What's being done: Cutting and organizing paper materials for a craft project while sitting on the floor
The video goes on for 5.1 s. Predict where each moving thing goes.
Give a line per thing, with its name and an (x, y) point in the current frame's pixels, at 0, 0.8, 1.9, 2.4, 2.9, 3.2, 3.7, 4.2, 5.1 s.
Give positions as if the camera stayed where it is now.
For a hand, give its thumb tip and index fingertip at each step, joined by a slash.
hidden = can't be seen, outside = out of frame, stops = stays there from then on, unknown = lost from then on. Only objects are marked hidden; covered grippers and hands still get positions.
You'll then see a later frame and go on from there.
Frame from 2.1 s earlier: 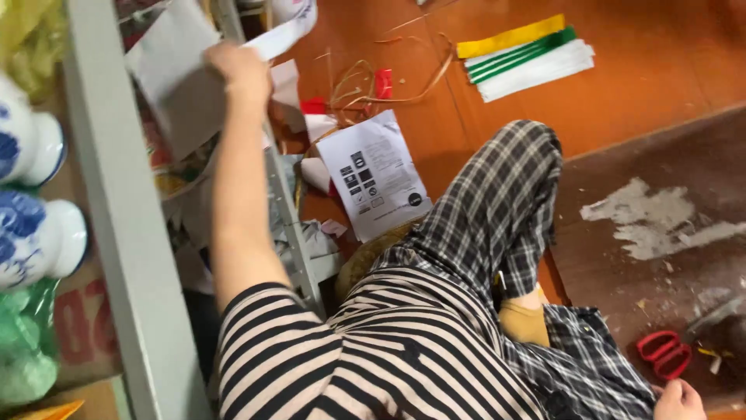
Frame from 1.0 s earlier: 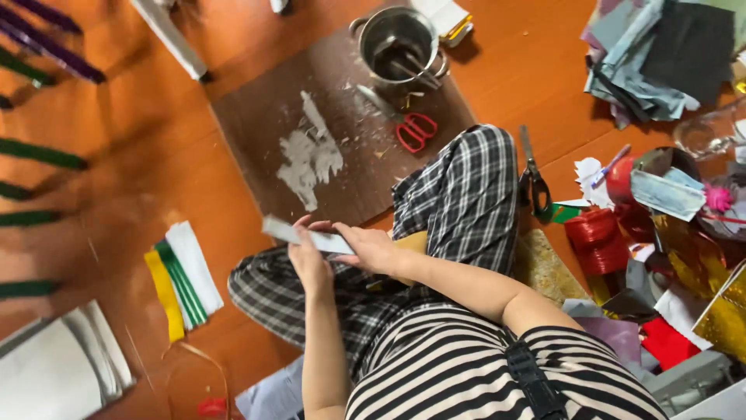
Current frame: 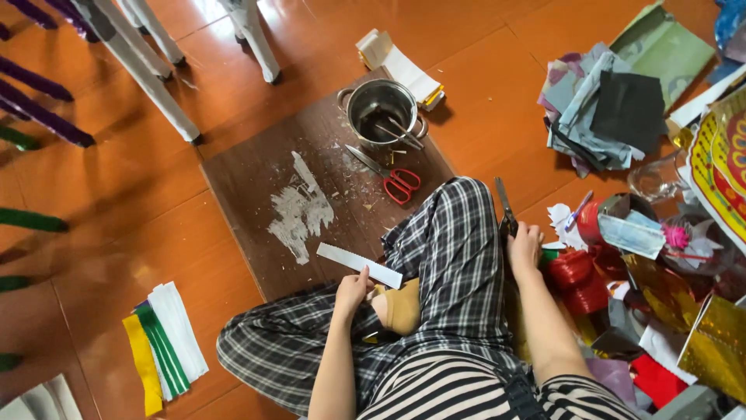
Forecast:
white paper strip with zigzag edge: (359, 265) (297, 249) (215, 294) (225, 293) (214, 289) (236, 279) (211, 288) (227, 287) (241, 290)
black-handled pinking shears: (507, 216) (443, 225) (278, 395) (267, 393) (275, 376) (272, 377) (267, 390) (277, 381) (272, 377)
left hand: (370, 266)/(375, 285) (307, 259)/(304, 259) (241, 310)/(228, 298) (246, 310)/(234, 297) (247, 310)/(221, 296) (269, 309)/(240, 293) (227, 302)/(213, 288) (238, 300)/(224, 289) (216, 288)/(230, 294)
right hand: (507, 234)/(516, 224) (460, 225)/(459, 208) (349, 370)/(316, 316) (340, 368)/(308, 311) (342, 353)/(319, 311) (338, 352)/(310, 305) (335, 362)/(313, 313) (344, 362)/(319, 317) (337, 356)/(318, 310)

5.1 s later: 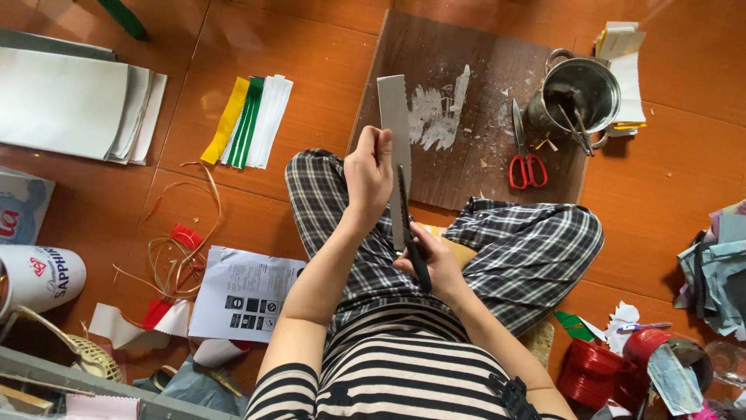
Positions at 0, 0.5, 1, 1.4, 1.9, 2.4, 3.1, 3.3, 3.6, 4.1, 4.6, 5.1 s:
white paper strip with zigzag edge: (399, 152) (413, 158) (410, 177) (416, 191) (423, 208) (423, 212) (417, 211) (435, 198) (440, 178) (422, 155) (419, 158) (401, 135)
white paper strip with zigzag edge: hidden hidden hidden hidden hidden hidden (428, 157) (420, 151) (417, 134) stops
black-handled pinking shears: (409, 231) (417, 229) (415, 231) (418, 225) (426, 225) (426, 220) (430, 191) (449, 189) (457, 183) (471, 181) (453, 191) (427, 227)
left hand: (388, 132)/(385, 148) (406, 154)/(406, 167) (408, 133)/(403, 153) (414, 147)/(413, 166) (426, 164)/(425, 184) (419, 163)/(436, 145) (404, 150)/(419, 158) (406, 152)/(398, 146) (434, 215)/(438, 201) (422, 183)/(421, 169) (431, 187)/(425, 173) (415, 168)/(406, 139)
right hand: (396, 267)/(408, 221) (390, 260)/(408, 213) (393, 265)/(408, 215) (392, 256)/(412, 213) (396, 255)/(418, 207) (399, 247)/(422, 207) (412, 214)/(426, 187) (430, 207)/(450, 185) (438, 200)/(459, 177) (446, 204)/(474, 177) (430, 223)/(451, 184) (412, 265)/(416, 207)

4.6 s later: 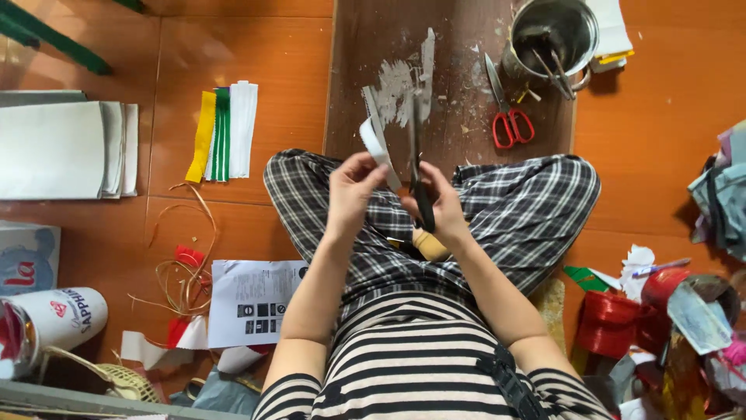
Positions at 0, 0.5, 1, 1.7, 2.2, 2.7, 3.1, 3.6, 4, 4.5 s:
white paper strip with zigzag edge: (375, 142) (349, 123) (349, 121) (348, 102) (357, 114) (354, 117) (362, 120) (364, 125) (382, 135) (386, 139)
black-handled pinking shears: (417, 169) (399, 209) (399, 206) (398, 208) (400, 202) (401, 207) (402, 205) (403, 201) (407, 202) (411, 203)
left hand: (392, 169)/(384, 156) (370, 153)/(355, 126) (369, 154)/(354, 124) (366, 150)/(353, 123) (375, 157)/(360, 129) (357, 129)/(355, 136) (367, 143)/(365, 149) (370, 141)/(368, 140) (381, 143)/(378, 145) (387, 149)/(386, 150)
right hand: (399, 205)/(415, 163) (390, 249)/(386, 191) (389, 249)/(386, 190) (390, 243)/(384, 188) (389, 235)/(392, 187) (388, 246)/(389, 189) (387, 239)/(390, 184) (388, 234)/(396, 187) (388, 237)/(392, 182) (388, 234)/(399, 185)

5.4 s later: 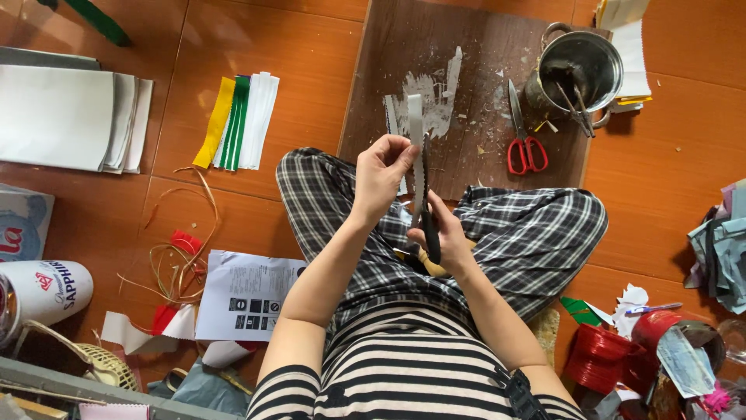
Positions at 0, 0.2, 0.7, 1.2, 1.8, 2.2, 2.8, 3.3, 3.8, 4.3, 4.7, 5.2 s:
white paper strip with zigzag edge: (417, 157) (417, 156) (411, 173) (417, 172) (434, 170) (436, 173) (391, 192) (402, 134) (386, 125) (399, 140) (538, 101) (637, 168)
white paper strip with zigzag edge: (392, 123) (392, 123) (392, 123) (392, 123) (392, 123) (392, 123) (392, 123) (392, 123) (414, 109) (426, 135) (570, 91) (644, 165)
black-handled pinking shears: (427, 204) (427, 203) (422, 208) (426, 201) (441, 198) (444, 188) (498, 140) (488, 139) stops
left hand: (416, 147)/(412, 150) (416, 149)/(411, 149) (415, 130)/(409, 132) (421, 136)/(415, 139) (440, 146)/(436, 147) (448, 142)/(444, 145) (389, 135)/(391, 140) (379, 103)/(376, 98) (392, 155)/(380, 146) (403, 163)/(397, 166) (420, 158)/(420, 162) (456, 138)/(460, 132)
right hand: (400, 233)/(417, 184) (399, 232)/(417, 186) (403, 237)/(416, 188) (403, 232)/(422, 185) (417, 225)/(436, 180) (423, 207)/(442, 175) (491, 169)/(509, 141) (418, 166)/(418, 148) (397, 177)/(396, 161) (408, 170)/(406, 165) (542, 117)/(551, 95) (636, 181)/(667, 168)

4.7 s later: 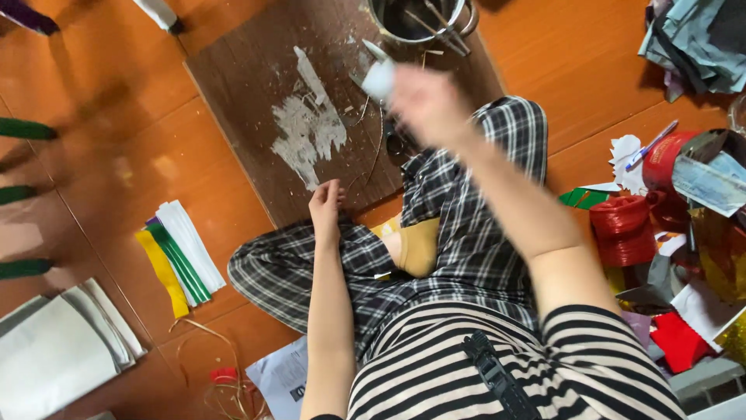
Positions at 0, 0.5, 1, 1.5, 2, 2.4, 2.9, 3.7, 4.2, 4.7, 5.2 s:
white paper strip with zigzag edge: (380, 79) (536, 39) (509, 49) stops
white paper strip with zigzag edge: (382, 77) (535, 35) (513, 89) stops
black-handled pinking shears: (394, 138) (394, 138) (394, 138) (394, 138) (394, 138) (394, 138) (376, 91) (397, 143) stops
red-handled scissors: (375, 51) (375, 51) (375, 51) (377, 55) (399, 34) (412, 134) stops
thin white paper trimming: (379, 149) (379, 149) (379, 149) (379, 149) (379, 149) (330, 150) (369, 103) (341, 180) (350, 199) (363, 225) (363, 193)
narrow yellow paper scrap: (419, 68) (419, 68) (417, 67) (415, 66) (404, 73) (395, 78) (385, 109) (366, 171) hidden hidden hidden
small yellow and white paper scrap: (382, 276) (382, 276) (382, 276) (382, 276) (382, 276) (382, 276) (382, 276) (382, 276) (382, 276) (382, 276) (366, 277)
left hand: (333, 183)/(339, 183) (352, 141)/(352, 132) (355, 137)/(348, 114) (372, 133)/(361, 124) (359, 118)/(360, 121) (346, 115)/(346, 115) (354, 104)/(352, 96) (340, 204)/(339, 205) (330, 222)/(330, 216) (320, 268)/(320, 262) (348, 288)/(348, 288)
right hand: (390, 98)/(384, 70) (540, 56)/(559, 25) (440, 70)/(425, 58) (411, 101)/(422, 86) (434, 62)/(442, 41) (413, 82)/(411, 76) (388, 102)/(383, 91) (367, 181)/(356, 146) (332, 225)/(324, 217) (366, 182)/(364, 185) (366, 176)/(362, 182)

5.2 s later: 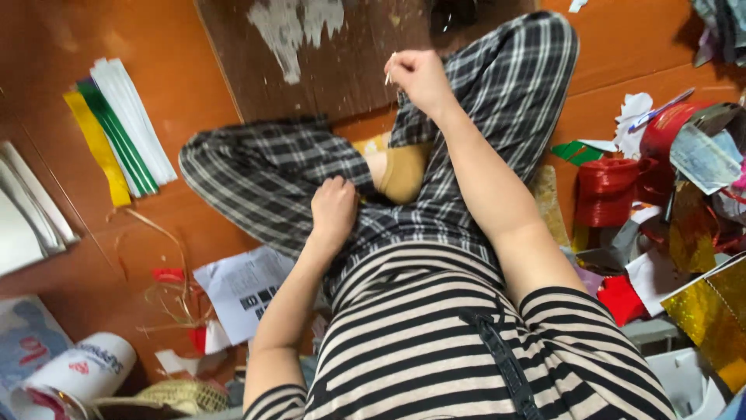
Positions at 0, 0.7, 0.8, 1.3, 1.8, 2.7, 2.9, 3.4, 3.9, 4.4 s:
small yellow and white paper scrap: (355, 194) (335, 187) (330, 187) (323, 152) (314, 149) (323, 134) hidden hidden hidden hidden
left hand: (349, 194)/(349, 194) (338, 183)/(339, 177) (334, 182)/(335, 177) (346, 154)/(340, 155) (330, 154)/(326, 152) (331, 130)/(325, 129) (347, 125)/(348, 123) (369, 118)/(362, 121) (364, 119)/(358, 119) (361, 120)/(357, 121)
right hand: (389, 68)/(384, 74) (380, 42)/(382, 47) (386, 56)/(385, 54) (343, 155)/(346, 158) (340, 157)/(333, 152) (337, 141)/(331, 130) (354, 129)/(351, 121) (493, 4)/outside outside outside

